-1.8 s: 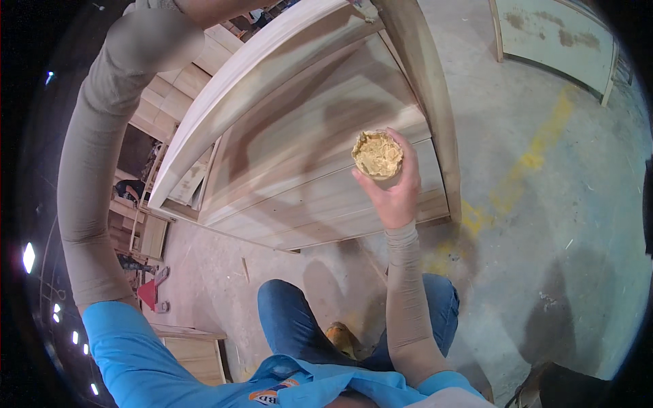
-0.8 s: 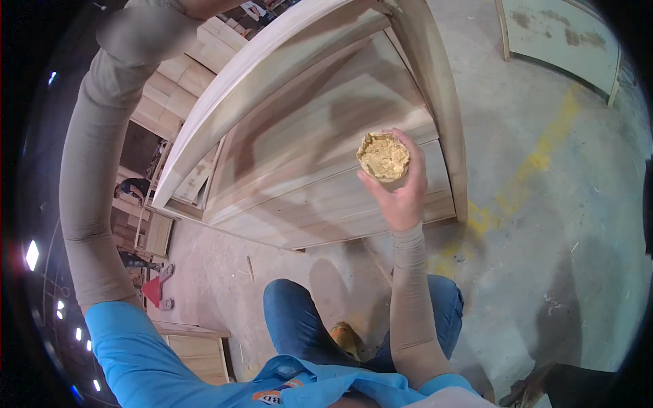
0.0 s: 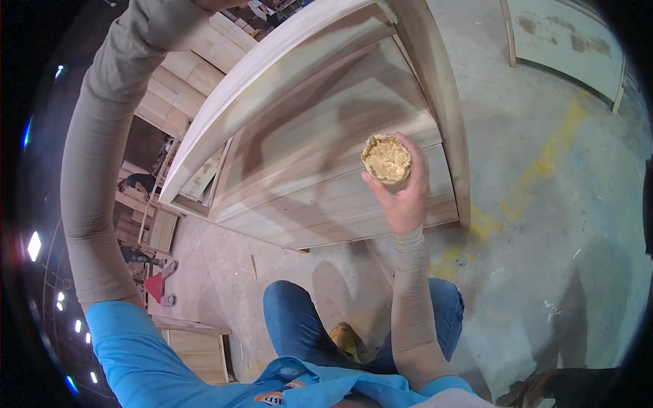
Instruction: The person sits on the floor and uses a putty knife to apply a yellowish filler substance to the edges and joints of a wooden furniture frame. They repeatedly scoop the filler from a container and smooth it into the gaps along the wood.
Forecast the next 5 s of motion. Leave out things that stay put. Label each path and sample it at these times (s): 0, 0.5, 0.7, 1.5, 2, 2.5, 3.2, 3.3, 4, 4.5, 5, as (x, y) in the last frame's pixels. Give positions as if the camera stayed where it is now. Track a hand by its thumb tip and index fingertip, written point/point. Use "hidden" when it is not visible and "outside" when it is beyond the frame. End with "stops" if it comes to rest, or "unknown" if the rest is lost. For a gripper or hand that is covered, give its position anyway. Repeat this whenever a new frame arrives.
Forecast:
left hand: outside (351, 0)/outside outside (358, 5)/(379, 3) (359, 8)/(372, 2) (360, 2)/outside outside outside outside outside outside

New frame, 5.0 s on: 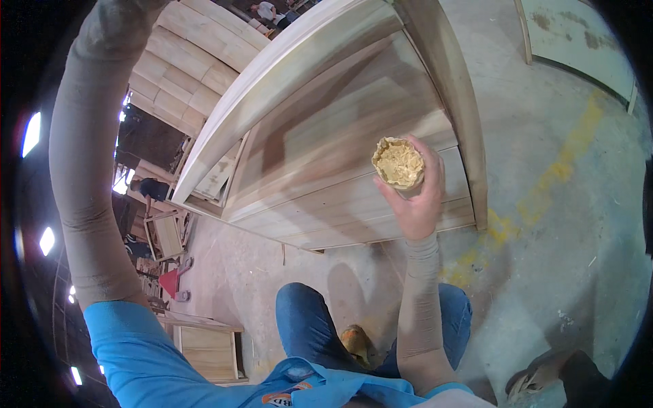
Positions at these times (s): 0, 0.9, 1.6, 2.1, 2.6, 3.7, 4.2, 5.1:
small container of yellow wood filler: (398, 164) (399, 164) (393, 165) (394, 164) (386, 168) (405, 161) (400, 199) (424, 223)
narrow metal putty knife: hidden hidden hidden hidden hidden hidden (367, 129) (310, 163)
left hand: outside outside outside outside outside (411, 16)/(407, 7) (336, 133)/(349, 123) (372, 207)/(381, 198)
right hand: (375, 178)/(406, 138) (378, 178)/(408, 137) (376, 178)/(407, 137) (374, 180)/(404, 138) (370, 182)/(400, 138) (380, 176)/(407, 136) (379, 220)/(400, 172) (407, 245)/(421, 196)

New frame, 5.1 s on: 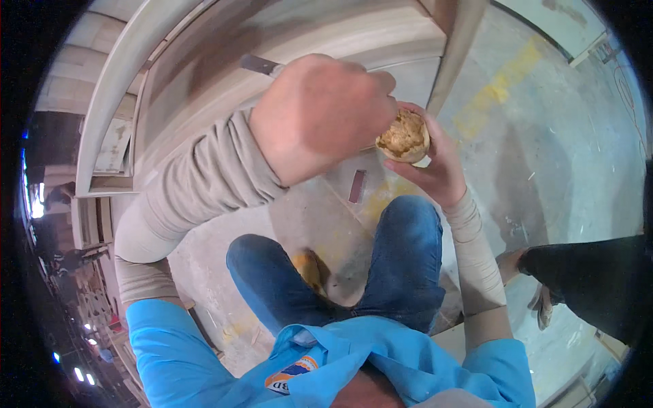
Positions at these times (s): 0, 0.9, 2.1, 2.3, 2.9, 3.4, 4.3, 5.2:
small container of yellow wood filler: (405, 137) (360, 187) (417, 219) (409, 203) (362, 165) (353, 160) (346, 158) (347, 161)
narrow metal putty knife: (267, 67) (327, 150) (396, 183) (379, 161) (449, 50) (447, 47) hidden hidden
left hand: (363, 119)/(372, 107) (317, 154)/(328, 147) (384, 177)/(386, 175) (365, 153)/(371, 151) (428, 29)/(448, 39) (434, 36)/(443, 36) (437, 32)/(444, 32) (442, 25)/(445, 25)
right hand: (385, 163)/(399, 107) (327, 209)/(368, 151) (381, 213)/(442, 201) (379, 202)/(430, 185) (344, 172)/(378, 151) (338, 166)/(369, 145) (336, 163)/(363, 145) (336, 166)/(362, 149)

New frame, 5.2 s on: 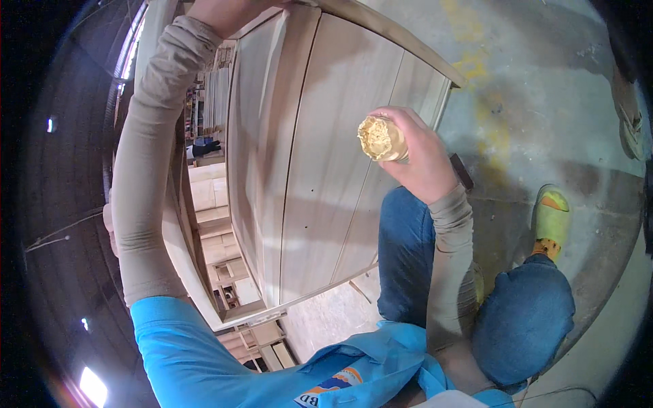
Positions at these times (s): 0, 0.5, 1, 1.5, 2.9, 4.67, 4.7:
left hand: (283, 4)/(286, 1) (280, 4)/outside (282, 5)/(284, 2) (278, 9)/(291, 4) (259, 3)/outside (290, 5)/(292, 4) (292, 0)/outside

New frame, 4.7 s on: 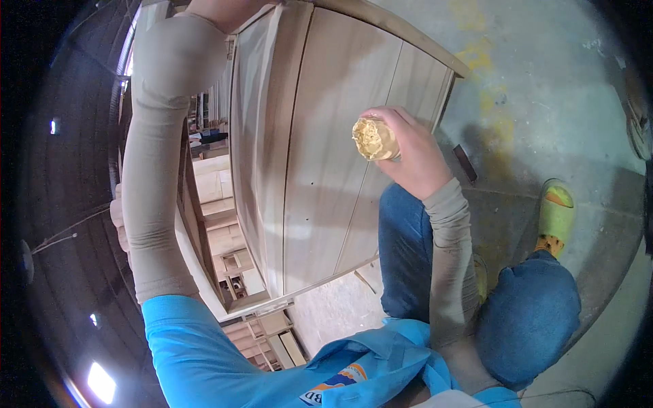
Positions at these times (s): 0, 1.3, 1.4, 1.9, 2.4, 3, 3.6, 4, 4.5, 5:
narrow metal putty knife: hidden (268, 14) (271, 13) (274, 12) (271, 14) (272, 14) (271, 10) (180, 65) hidden hidden
left hand: (281, 1)/outside (261, 28)/(257, 22) (261, 30)/(257, 25) (264, 27)/(261, 23) (260, 32)/(258, 26) (261, 26)/(261, 19) (262, 26)/(260, 17) (268, 18)/(272, 10) (269, 2)/(264, 4) outside/(258, 4)

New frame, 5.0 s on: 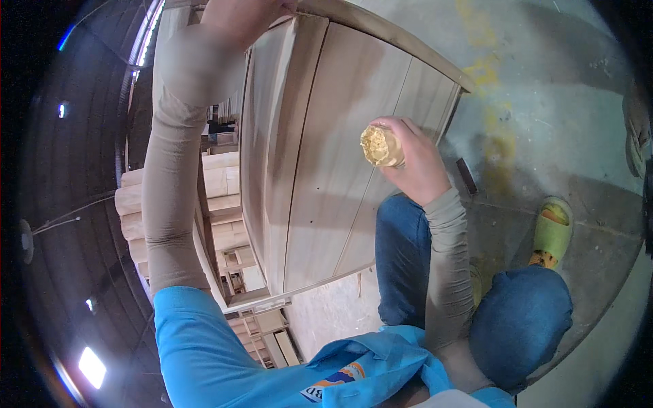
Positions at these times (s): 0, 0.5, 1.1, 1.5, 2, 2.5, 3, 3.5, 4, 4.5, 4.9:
small container of yellow wood filler: (382, 146) (406, 141) (401, 134) (402, 133) (398, 132) (396, 134) (395, 134) (394, 135) (400, 129) (397, 131) (396, 132)
left hand: (289, 7)/(279, 10) (276, 4)/outside (284, 11)/(281, 9) (296, 4)/(292, 4) outside/(305, 0) outside/(307, 3) (306, 2)/(302, 3) outside outside outside outside
right hand: (385, 157)/(377, 125) (404, 155)/(401, 121) (400, 147)/(397, 112) (403, 148)/(400, 112) (395, 145)/(393, 112) stops

